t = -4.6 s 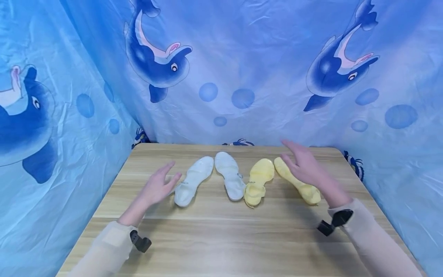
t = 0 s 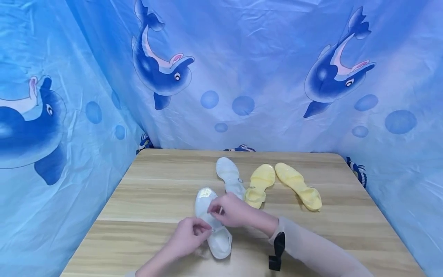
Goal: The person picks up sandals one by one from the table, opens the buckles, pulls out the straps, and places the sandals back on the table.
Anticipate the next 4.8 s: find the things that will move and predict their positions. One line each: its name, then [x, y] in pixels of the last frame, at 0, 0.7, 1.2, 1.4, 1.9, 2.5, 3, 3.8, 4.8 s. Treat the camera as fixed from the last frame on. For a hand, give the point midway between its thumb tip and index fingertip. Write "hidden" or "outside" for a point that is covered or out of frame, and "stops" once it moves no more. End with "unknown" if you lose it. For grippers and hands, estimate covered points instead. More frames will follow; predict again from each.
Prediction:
white sandal with buckle strap: [212, 222] [209, 220] [210, 218] [209, 215] stops
right hand: [206, 218] [209, 237] [209, 232] [209, 230] stops

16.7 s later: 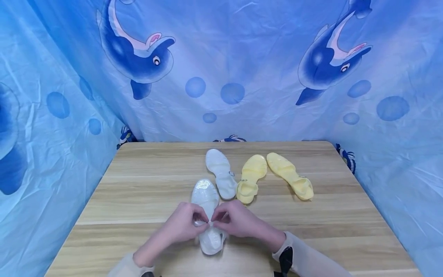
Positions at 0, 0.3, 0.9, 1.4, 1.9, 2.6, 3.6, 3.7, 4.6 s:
left hand: [204, 227] [203, 227] [203, 226] [202, 226] [202, 225] [198, 225] [198, 225] stops
right hand: [208, 226] [209, 225] [208, 225] [207, 225] [204, 224] [205, 222] [201, 222] stops

